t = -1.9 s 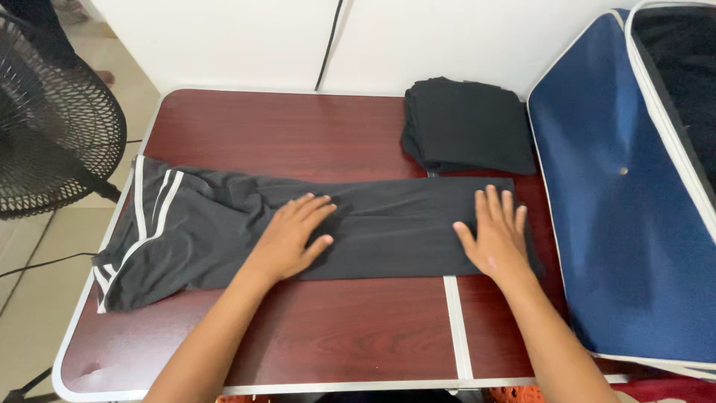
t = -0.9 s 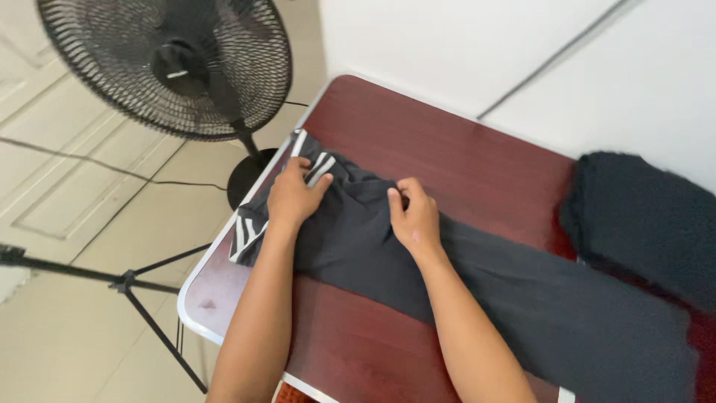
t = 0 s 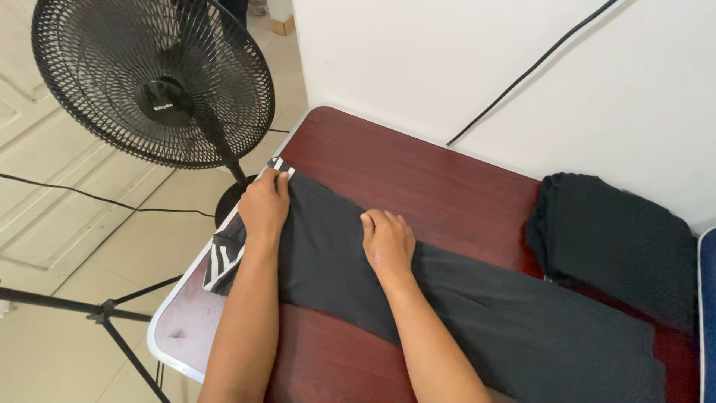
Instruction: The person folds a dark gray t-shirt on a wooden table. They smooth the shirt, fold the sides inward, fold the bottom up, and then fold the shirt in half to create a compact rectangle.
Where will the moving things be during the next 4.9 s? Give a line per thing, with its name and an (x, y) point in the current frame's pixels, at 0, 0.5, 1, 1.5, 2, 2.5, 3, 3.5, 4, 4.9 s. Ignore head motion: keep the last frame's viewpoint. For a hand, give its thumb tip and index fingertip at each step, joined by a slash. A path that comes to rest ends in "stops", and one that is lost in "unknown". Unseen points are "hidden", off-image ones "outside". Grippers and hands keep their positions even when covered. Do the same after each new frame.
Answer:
dark gray garment with white stripes: (414, 285) (410, 285) (406, 296) (428, 299) (435, 296) (428, 298) (431, 293) (433, 294) (433, 299) (430, 288)
left hand: (287, 174)/(280, 180) (291, 178)/(282, 184) (293, 179)/(282, 183) (338, 192)/(333, 180) (532, 332)/(532, 321) (535, 317)/(532, 314) (537, 315)/(536, 312) (535, 308)/(531, 308) (528, 311)/(526, 303) (355, 233)/(339, 196)
right hand: (365, 214)/(369, 214) (318, 252)/(325, 220) (420, 276)/(429, 236) (550, 331)/(555, 304) (617, 358)/(638, 364) (621, 361)/(630, 345) (614, 361)/(617, 361) (633, 353)/(638, 345) (659, 343)/(689, 332) (624, 345)/(656, 325)

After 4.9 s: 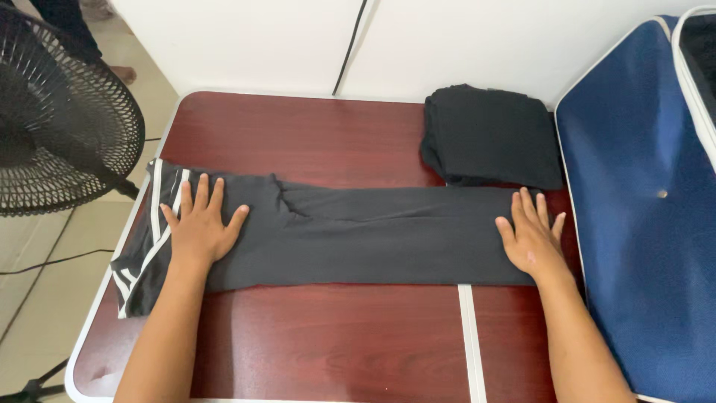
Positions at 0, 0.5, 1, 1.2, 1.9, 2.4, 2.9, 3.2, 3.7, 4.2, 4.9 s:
dark gray garment with white stripes: (336, 235) (336, 235) (333, 238) (334, 234) (328, 233) (327, 233) (327, 236) (316, 240) (263, 224) stops
left hand: (246, 211)/(217, 181) (310, 219)/(288, 182) (305, 217)/(281, 179) (304, 214)/(279, 177) (408, 256)/(386, 209) (406, 255)/(382, 209) (409, 263)/(389, 212) (411, 259)/(393, 211) (282, 190)/(286, 205) (301, 220)/(281, 193) (393, 283)/(395, 277)
right hand: (500, 220)/(519, 195) (487, 219)/(503, 195) (510, 235)/(541, 224) (516, 227)/(539, 221) (530, 237)/(536, 240) (534, 235)/(540, 230) (586, 224)/(568, 215) (543, 187)/(524, 179) (304, 205)/(305, 186) (362, 228)/(350, 205) (372, 233)/(360, 209)

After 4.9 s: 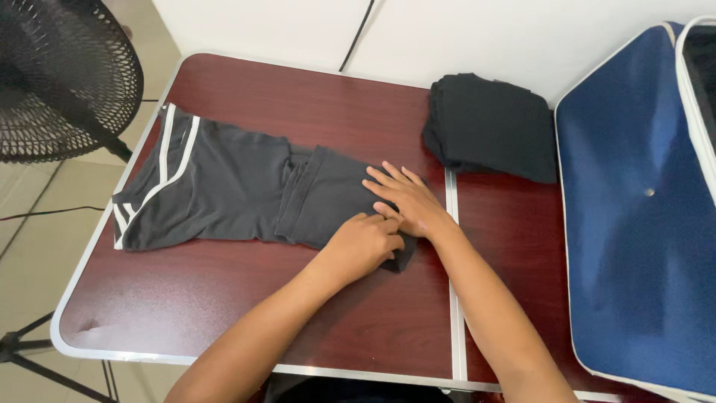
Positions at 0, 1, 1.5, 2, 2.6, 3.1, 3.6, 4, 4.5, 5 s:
dark gray garment with white stripes: (266, 190) (273, 192) (271, 191) (286, 182) (302, 186) (306, 182) (306, 177) (306, 180) (308, 180) (298, 182)
left hand: (393, 255)/(396, 249) (399, 275)/(396, 268) (398, 292)/(396, 278) (295, 200)/(239, 164) (278, 197)/(267, 140) (283, 191)/(257, 204) (272, 190)/(261, 203) (268, 188)/(257, 207) (265, 187)/(252, 210) (289, 210)/(256, 247)
right hand: (375, 207)/(365, 182) (377, 208)/(366, 183) (376, 208)/(366, 182) (367, 211)/(357, 177) (336, 250)/(348, 207) (355, 164)/(363, 156) (357, 155)/(363, 154) (357, 155)/(364, 154) (350, 155)/(359, 151) (335, 233)/(332, 193)

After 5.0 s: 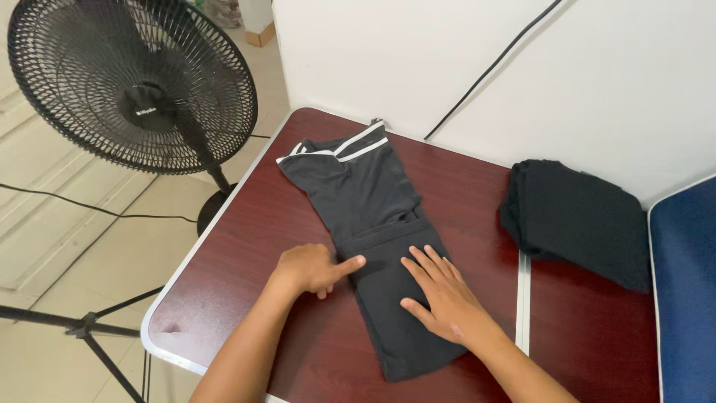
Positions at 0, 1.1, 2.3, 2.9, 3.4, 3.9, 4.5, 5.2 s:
dark gray garment with white stripes: (377, 241) (387, 242) (389, 242) (391, 246) (388, 246) (388, 244) (403, 275) (394, 283)
left hand: (364, 265)/(325, 292) (396, 329)/(384, 342) (396, 338)/(379, 347) (389, 304)/(379, 304) (414, 366)/(415, 274) (401, 351)/(417, 283) (327, 212)/(317, 194) (340, 204)/(327, 205)
right hand: (402, 298)/(406, 257) (413, 301)/(412, 262) (416, 300)/(414, 262) (414, 298)/(417, 257) (426, 291)/(425, 253) (408, 260)/(415, 228) (435, 311)/(436, 264) (377, 195)/(372, 179)

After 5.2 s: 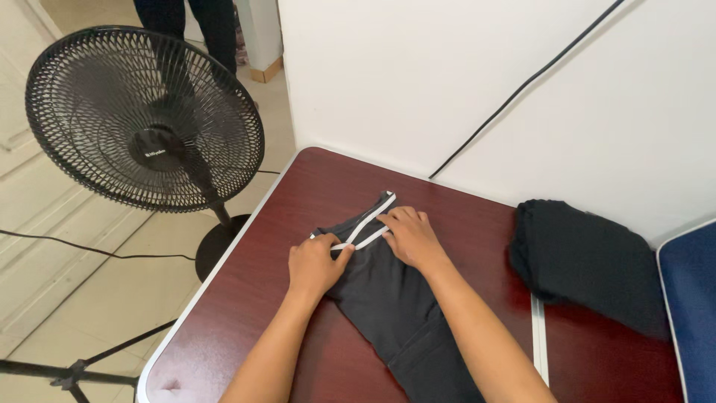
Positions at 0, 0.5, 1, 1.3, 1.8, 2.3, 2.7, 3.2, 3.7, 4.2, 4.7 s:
left hand: (351, 246)/(338, 247) (351, 247)/(340, 249) (345, 246)/(328, 252) (344, 246)/(330, 245) (346, 248)/(334, 250) (443, 347)/(437, 296) (449, 392)/(449, 313) (450, 388)/(444, 300) (459, 369)/(435, 307) (461, 348)/(444, 298) (462, 337)/(446, 293)
right hand: (386, 235)/(381, 218) (391, 219)/(393, 212) (389, 224)/(394, 210) (437, 255)/(444, 239) (472, 376)/(466, 337) (478, 374)/(468, 330) (479, 372)/(475, 328) (481, 381)/(485, 333) (471, 388)/(469, 338) stops

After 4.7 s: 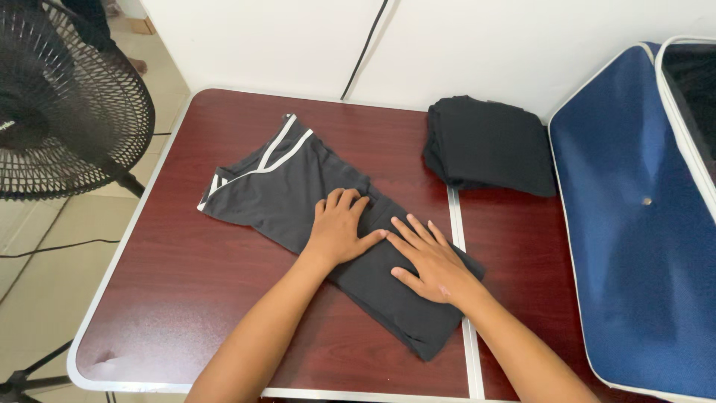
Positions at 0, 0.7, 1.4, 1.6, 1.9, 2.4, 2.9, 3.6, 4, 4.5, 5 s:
dark gray garment with white stripes: (341, 227) (339, 223) (337, 224) (339, 225) (339, 225) (342, 227) (344, 225) (343, 226) (332, 217) (310, 196) (307, 185)
left hand: (383, 232)/(363, 198) (374, 225)/(361, 186) (377, 213)/(368, 210) (381, 218)/(375, 212) (383, 227)/(380, 211) (380, 220)/(355, 224) (379, 227)/(357, 210) (405, 338)/(405, 249) (385, 263)/(368, 205) (353, 243)/(343, 186) (354, 220)/(332, 170)
right hand: (393, 272)/(387, 231) (386, 206)/(388, 195) (399, 193)/(404, 189) (401, 193)/(409, 189) (401, 194)/(409, 195) (388, 201)/(391, 195) (392, 209)/(392, 189) (396, 203)/(392, 191) (403, 224)/(397, 202) (401, 252)/(394, 217) (379, 282)/(386, 276)

